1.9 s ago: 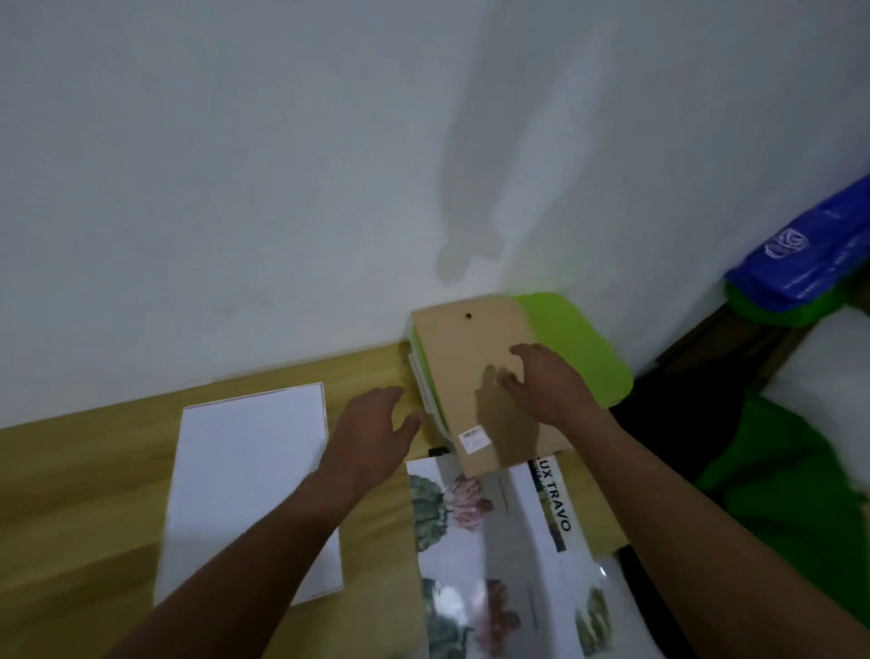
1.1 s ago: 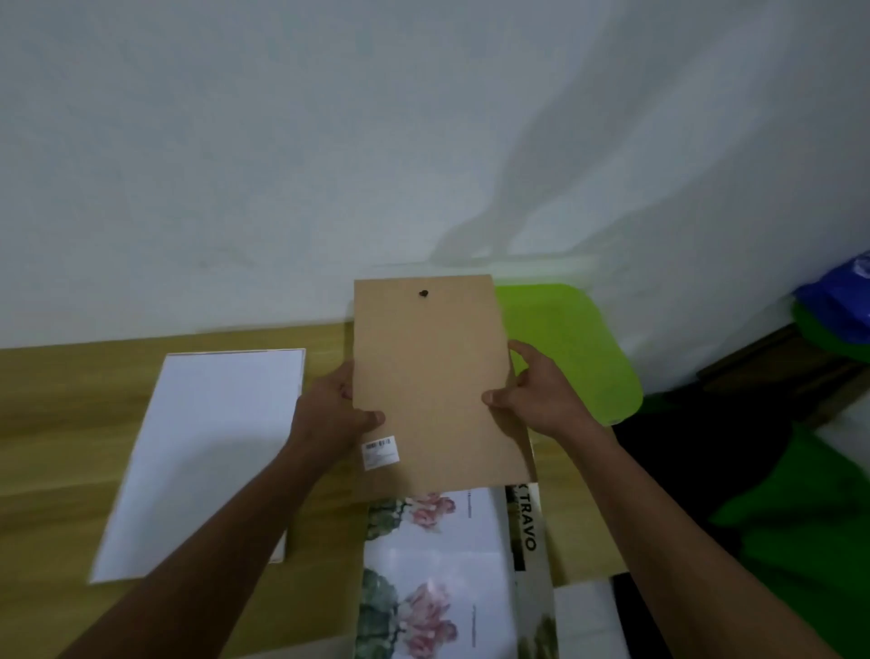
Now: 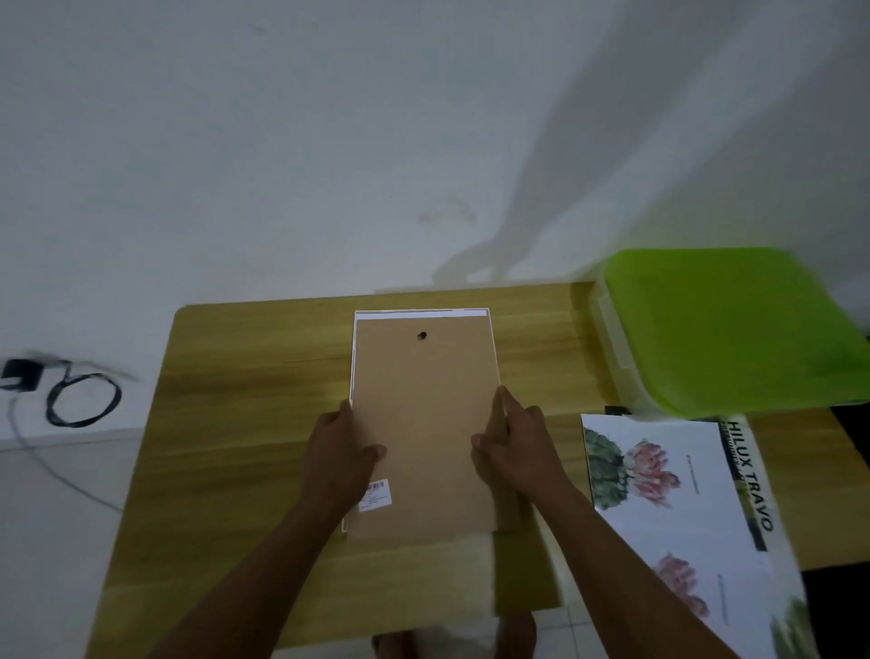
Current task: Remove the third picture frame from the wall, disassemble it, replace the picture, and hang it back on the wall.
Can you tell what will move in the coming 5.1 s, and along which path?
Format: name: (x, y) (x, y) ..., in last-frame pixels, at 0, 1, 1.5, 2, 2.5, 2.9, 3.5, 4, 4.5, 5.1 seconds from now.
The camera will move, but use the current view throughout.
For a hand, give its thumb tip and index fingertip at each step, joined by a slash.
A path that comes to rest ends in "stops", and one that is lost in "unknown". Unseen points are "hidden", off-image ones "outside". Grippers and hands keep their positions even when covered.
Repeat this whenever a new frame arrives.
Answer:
brown backing board: (427, 423) (427, 408) (428, 407) (428, 412) (429, 415) (429, 415) (427, 416) (449, 397) (655, 381) hidden
white picture frame: (426, 412) (426, 412) (426, 412) (426, 412) (426, 412) (426, 412) (418, 425) outside hidden hidden
left hand: (385, 448)/(359, 414) (406, 462)/(358, 404) (413, 531)/(381, 405) (408, 544)/(384, 413) (410, 460)/(407, 342) (414, 397)/(393, 341) (370, 437)/(352, 398) (387, 484)/(381, 404) (556, 597)/(584, 453) unknown
right hand: (474, 434)/(500, 387) (464, 416)/(501, 395) (460, 469)/(467, 389) (458, 526)/(457, 420) (447, 414)/(447, 323) (446, 411)/(479, 340) (489, 411)/(503, 358) (526, 387)/(543, 336) (592, 316)/(643, 182) unknown

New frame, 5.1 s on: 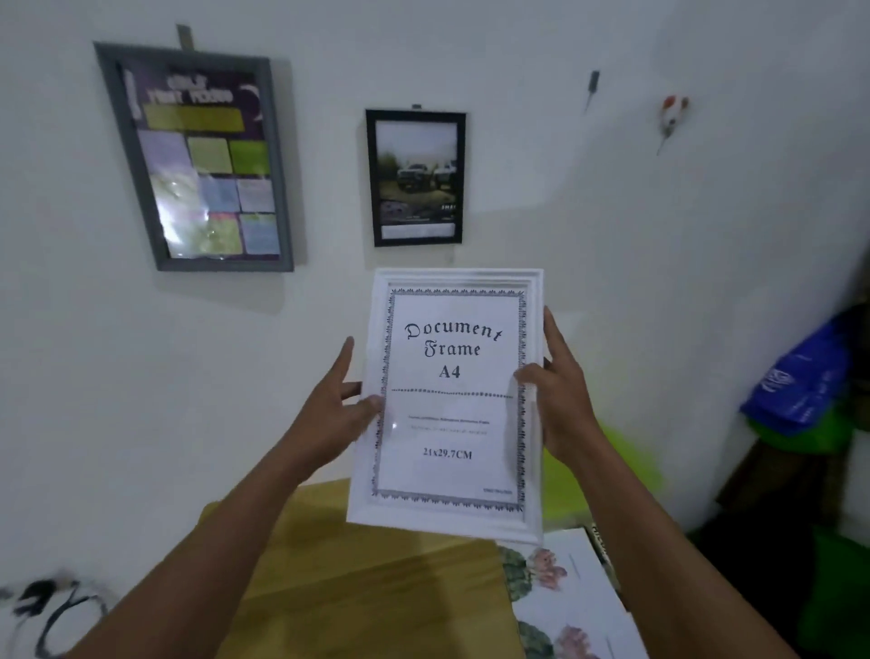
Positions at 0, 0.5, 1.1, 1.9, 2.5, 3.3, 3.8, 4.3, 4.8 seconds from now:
white picture frame: (451, 401) (554, 292) (609, 206) (573, 186) (566, 185) (563, 184) (561, 185) (562, 184) (565, 251)
left hand: (385, 394)/(353, 333) (506, 282)/(496, 185) (585, 186)/(581, 117) (557, 168)/(556, 105) (549, 176)/(541, 116) (552, 175)/(549, 113) (558, 172)/(550, 109) (562, 173)/(551, 111) (577, 264)/(557, 255)
right hand: (523, 380)/(538, 309) (623, 273)/(648, 199) (660, 181)/(689, 122) (622, 161)/(648, 110) (624, 160)/(645, 121) (625, 163)/(647, 127) (627, 164)/(647, 128) (632, 164)/(653, 132) (640, 250)/(644, 236)

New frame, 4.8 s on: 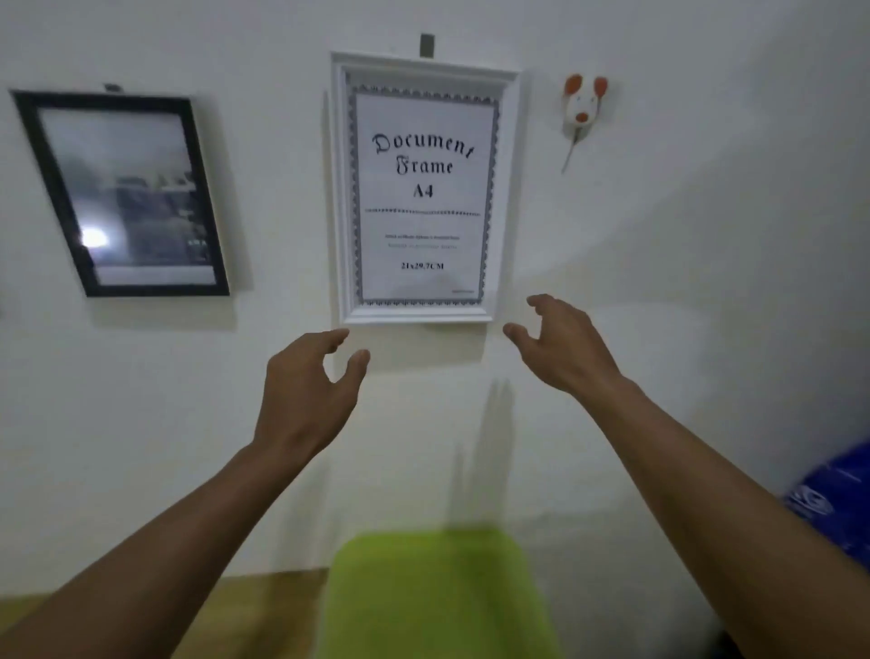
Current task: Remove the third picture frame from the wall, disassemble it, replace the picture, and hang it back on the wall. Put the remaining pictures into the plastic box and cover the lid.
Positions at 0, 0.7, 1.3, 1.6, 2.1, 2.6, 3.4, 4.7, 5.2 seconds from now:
green plastic lid: (435, 605) (440, 624) (431, 620) (425, 608) outside outside outside outside outside
left hand: (363, 350)/(346, 329) (371, 642)/(335, 621) outside/(332, 646) (349, 646)/(317, 618) outside outside outside outside outside
right hand: (509, 323)/(533, 297) (515, 620)/(542, 617) (513, 645)/(534, 636) (509, 638)/(532, 621) outside/(350, 610) outside outside outside outside

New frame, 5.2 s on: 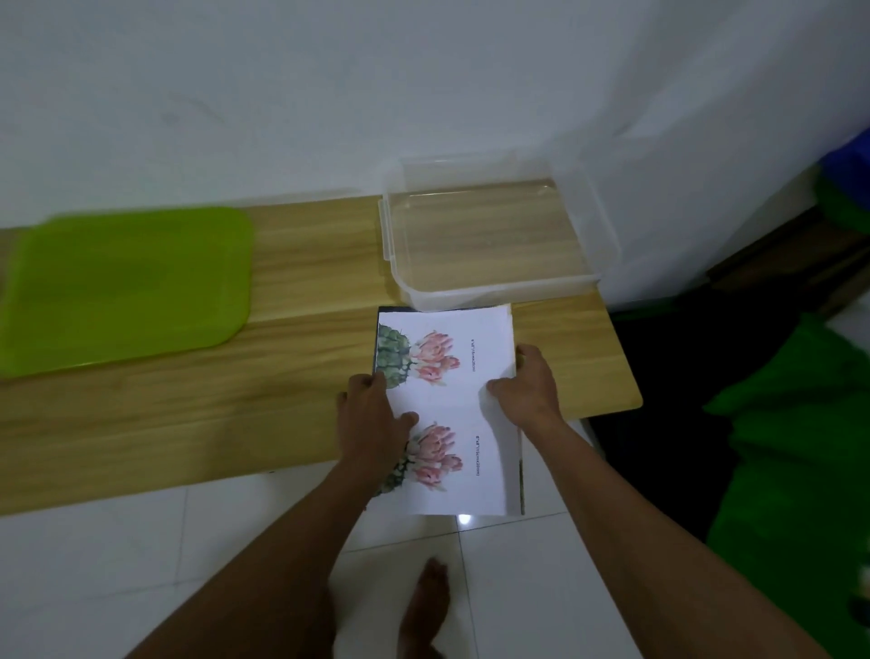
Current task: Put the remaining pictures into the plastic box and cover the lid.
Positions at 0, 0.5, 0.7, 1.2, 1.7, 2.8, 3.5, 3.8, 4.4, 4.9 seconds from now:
green plastic lid: (129, 287) (129, 287) (129, 287) (129, 287) (129, 287) (129, 287) (129, 287) (129, 287) (129, 289) (188, 241)
stack of pictures with cactus print on top: (447, 408) (444, 419) (439, 430) (452, 344) (532, 216) (490, 249) stops
left hand: (414, 413)/(382, 381) (393, 409)/(385, 379) (388, 411)/(366, 346) (377, 327)/(355, 241) (447, 282)/(400, 219) (444, 291)/(388, 208) (271, 258)/(241, 230) (85, 281)/(64, 259) (40, 307)/(10, 282) (55, 253)/(55, 214)
right hand: (492, 384)/(513, 349) (500, 402)/(504, 349) (502, 411)/(511, 353) (529, 324)/(557, 235) (561, 157)/(535, 95) (482, 234)/(471, 202) (328, 198)/(334, 175) (214, 249)/(246, 237) (208, 284)/(248, 256) (291, 237)/(330, 196)

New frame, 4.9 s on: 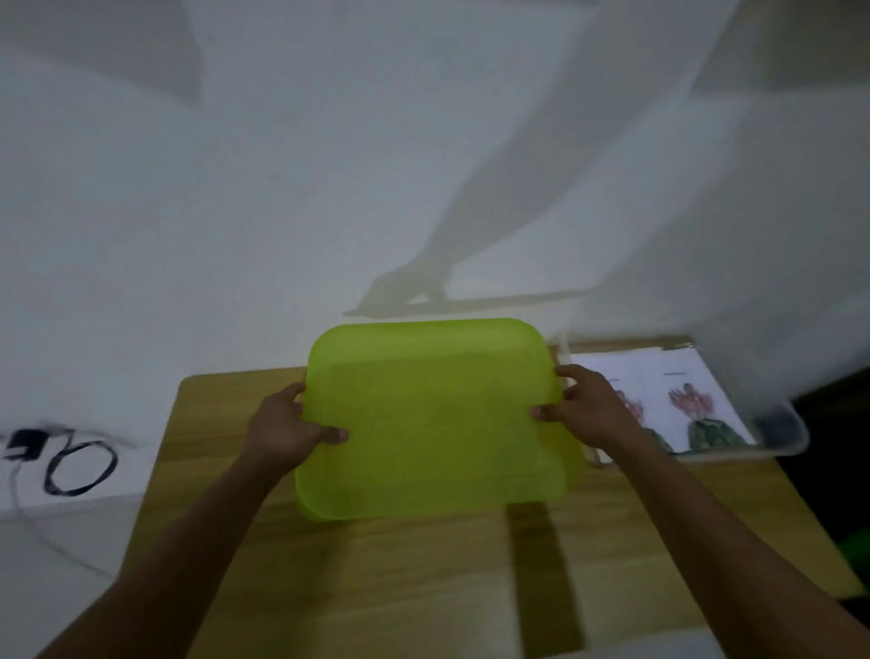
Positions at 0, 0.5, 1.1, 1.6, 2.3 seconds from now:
green plastic lid: (435, 417) (657, 403) (683, 390) stops
left hand: (356, 443)/(317, 389) (596, 421)/(533, 374) (639, 402)/(579, 365) (622, 405)/(572, 370) (619, 404)/(573, 367)
right hand: (533, 418)/(552, 374) (761, 402)/(757, 364) (763, 385)/(762, 353) (759, 390)/(761, 360) (749, 394)/(756, 355)

